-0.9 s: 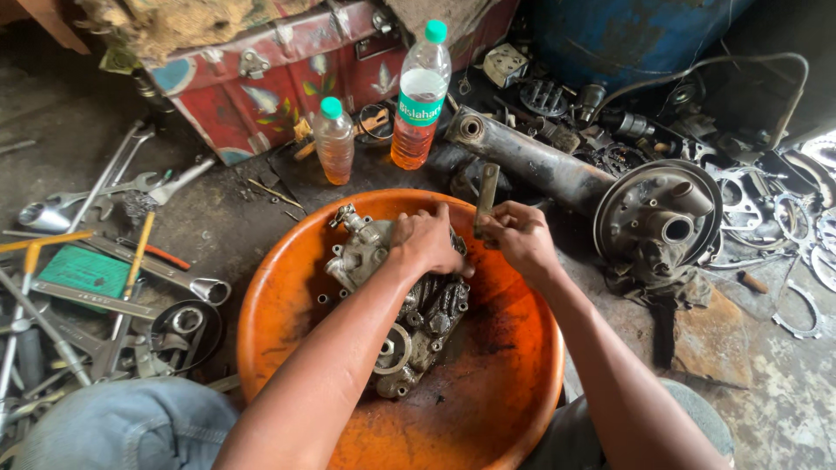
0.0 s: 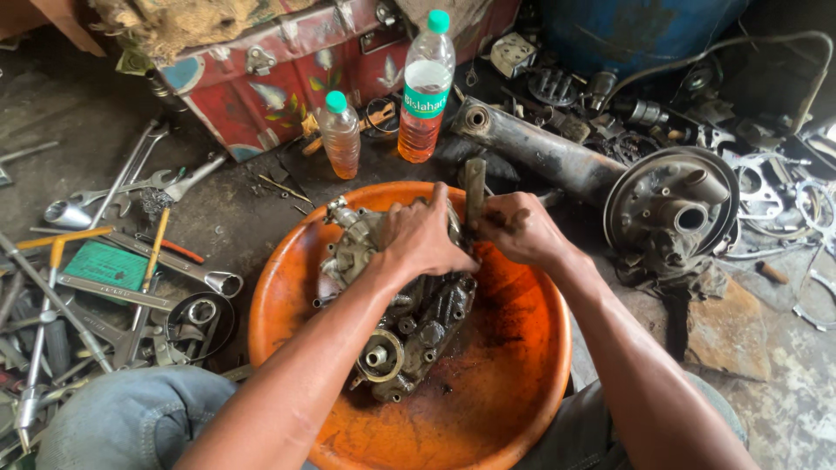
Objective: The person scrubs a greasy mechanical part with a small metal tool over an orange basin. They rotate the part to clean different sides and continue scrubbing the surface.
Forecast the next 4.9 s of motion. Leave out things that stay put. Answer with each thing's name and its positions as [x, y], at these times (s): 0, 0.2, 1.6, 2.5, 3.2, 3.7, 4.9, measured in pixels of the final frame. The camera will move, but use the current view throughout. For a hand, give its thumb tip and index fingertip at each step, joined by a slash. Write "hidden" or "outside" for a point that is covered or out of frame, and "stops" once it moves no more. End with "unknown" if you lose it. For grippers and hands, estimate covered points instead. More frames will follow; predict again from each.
left hand: [468, 269]/[430, 179] [469, 269]/[429, 177] [467, 276]/[427, 176] [451, 266]/[417, 169] [457, 274]/[415, 181] [465, 274]/[418, 178] [459, 275]/[412, 176]
right hand: [478, 223]/[472, 214] [477, 218]/[472, 212] [477, 228]/[473, 225] [471, 234]/[467, 229] [467, 240]/[459, 239] [477, 241]/[471, 240] [468, 252]/[460, 244]

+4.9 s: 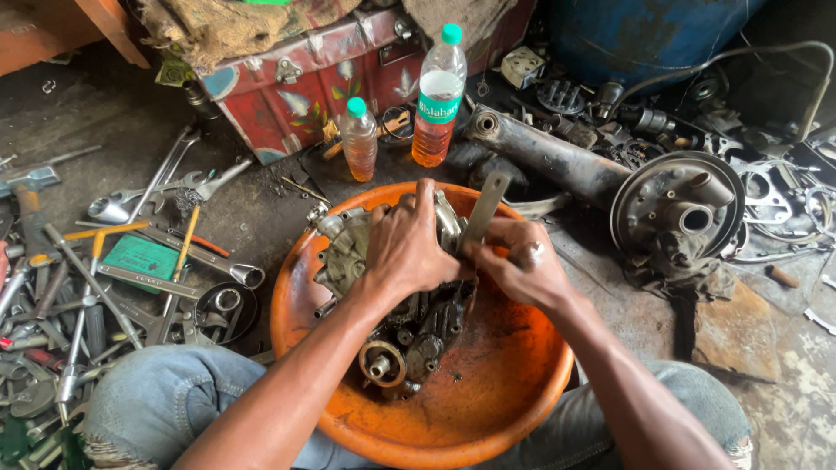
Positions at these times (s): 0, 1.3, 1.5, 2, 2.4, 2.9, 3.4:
flat metal scraper blade: [482, 213] [483, 225] [477, 223] [476, 205] [489, 201] [474, 204] [451, 197]
left hand: [468, 271]/[423, 178] [471, 274]/[427, 183] [470, 275]/[425, 183] [470, 284]/[424, 184] [475, 284]/[427, 183] [455, 292]/[432, 199] [441, 278]/[424, 205]
right hand: [477, 249]/[468, 241] [478, 245]/[473, 237] [476, 243]/[473, 239] [476, 235]/[480, 232] [483, 234]/[478, 225] [465, 240]/[455, 238] [444, 238]/[433, 236]

